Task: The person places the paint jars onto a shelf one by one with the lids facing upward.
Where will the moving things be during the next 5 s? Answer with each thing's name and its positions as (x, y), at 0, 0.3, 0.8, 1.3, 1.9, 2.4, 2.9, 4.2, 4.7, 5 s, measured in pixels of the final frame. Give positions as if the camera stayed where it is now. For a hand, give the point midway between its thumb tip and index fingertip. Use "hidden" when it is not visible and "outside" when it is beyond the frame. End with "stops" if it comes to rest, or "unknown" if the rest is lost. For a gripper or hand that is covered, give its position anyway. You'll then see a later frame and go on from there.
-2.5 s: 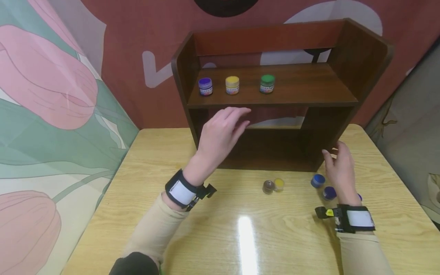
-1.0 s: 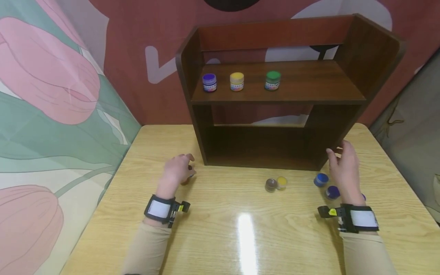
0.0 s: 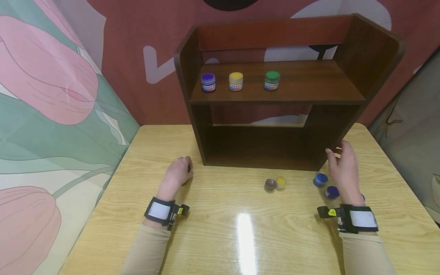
dark brown paint jar: (189, 168) (189, 168) (189, 163) (193, 162) (200, 158) (205, 157) (211, 156) (244, 141) (259, 130) (267, 124)
left hand: (193, 171) (194, 171) (194, 165) (199, 162) (204, 158) (209, 156) (215, 155) (247, 142) (262, 131) (270, 125)

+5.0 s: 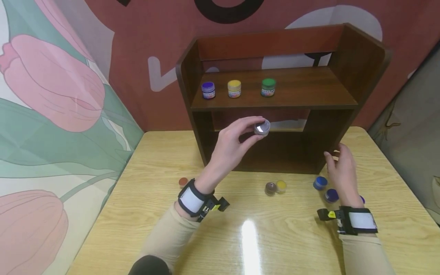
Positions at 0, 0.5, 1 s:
dark brown paint jar: (261, 128) (273, 115) (280, 108)
left hand: (266, 129) (276, 118) (285, 109)

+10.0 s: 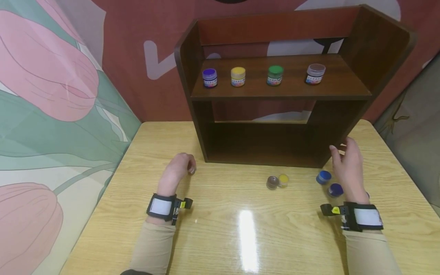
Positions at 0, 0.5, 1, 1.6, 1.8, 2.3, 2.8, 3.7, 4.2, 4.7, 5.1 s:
orange-red paint jar: (189, 167) (191, 167) (190, 170) (192, 169) (191, 167) (191, 164) (190, 160) (196, 149) (203, 147) (214, 143) (224, 137)
left hand: (192, 171) (193, 172) (191, 167) (192, 169) (192, 169) (195, 165) (196, 161) (201, 149) (206, 147) (217, 143) (228, 138)

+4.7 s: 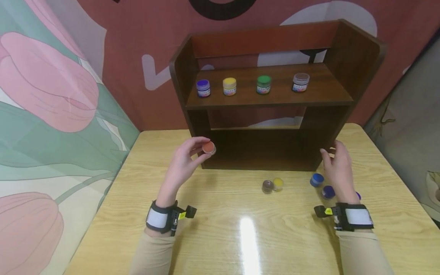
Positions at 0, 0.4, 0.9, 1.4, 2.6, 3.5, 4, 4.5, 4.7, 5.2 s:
orange-red paint jar: (208, 148) (218, 143) (230, 139) (255, 128) (300, 103) (326, 94) (333, 89) (335, 87) (337, 85) (340, 83)
left hand: (211, 149) (221, 143) (234, 139) (259, 130) (304, 104) (331, 95) (337, 90) (340, 87) (343, 87) (345, 86)

